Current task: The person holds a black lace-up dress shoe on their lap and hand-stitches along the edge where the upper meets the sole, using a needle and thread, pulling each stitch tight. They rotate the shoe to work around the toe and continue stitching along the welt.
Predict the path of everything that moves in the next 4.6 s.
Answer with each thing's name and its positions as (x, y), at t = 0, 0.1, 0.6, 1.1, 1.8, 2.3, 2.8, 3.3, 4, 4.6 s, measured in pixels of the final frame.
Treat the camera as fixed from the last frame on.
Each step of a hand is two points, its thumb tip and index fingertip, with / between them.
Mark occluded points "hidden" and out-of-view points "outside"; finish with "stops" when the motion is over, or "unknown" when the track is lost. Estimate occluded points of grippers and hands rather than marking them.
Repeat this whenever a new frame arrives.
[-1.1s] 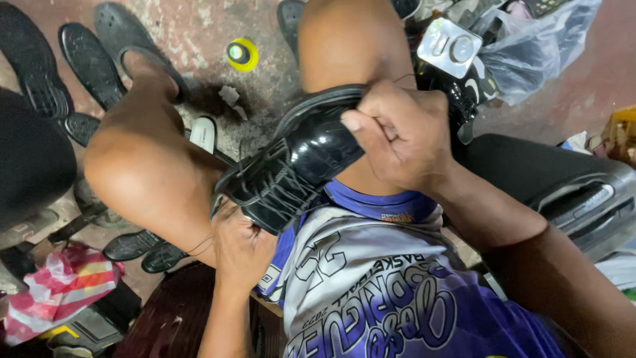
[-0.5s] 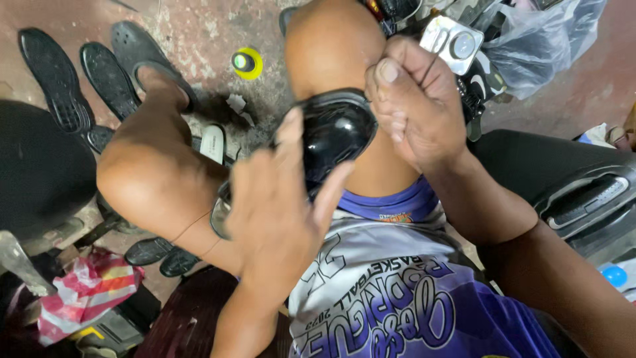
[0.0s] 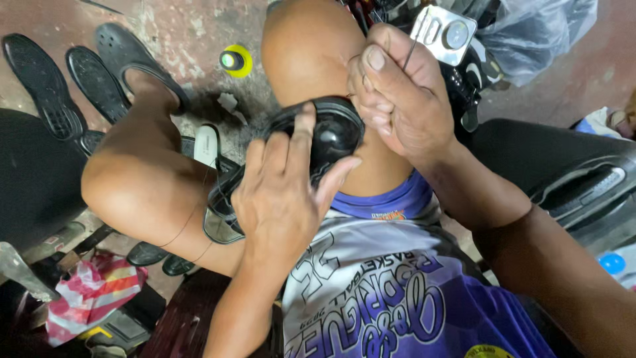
black lace-up dress shoe: (290, 162) (290, 156) (291, 169) (289, 169) (287, 174) (280, 171) (271, 175) (320, 147) (336, 124) (300, 153)
wooden-handled stitching awl: (403, 72) (414, 79) (434, 104) (400, 130) (402, 114) (379, 114) (373, 108) (425, 80) (438, 65) (422, 81)
thin dark thread: (183, 229) (183, 229) (183, 229) (183, 229) (183, 229) (183, 229) (183, 229) (209, 246) (191, 255) (195, 255)
left hand: (350, 165)/(306, 118) (312, 204)/(295, 178) (228, 235)/(159, 235) (368, 151)/(324, 95) (372, 144)/(324, 93) (363, 137)/(313, 96) (361, 144)/(307, 89) (208, 256)/(207, 259) (227, 275)/(221, 272) (265, 214)/(262, 200)
right hand: (374, 52)/(384, 85) (396, 50)/(399, 79) (439, 98)/(414, 95) (400, 132)/(381, 119) (394, 122)/(376, 118) (382, 120)/(367, 117) (351, 124)/(345, 110) (407, 92)/(401, 90) (416, 78)/(415, 77) (418, 94)/(411, 91)

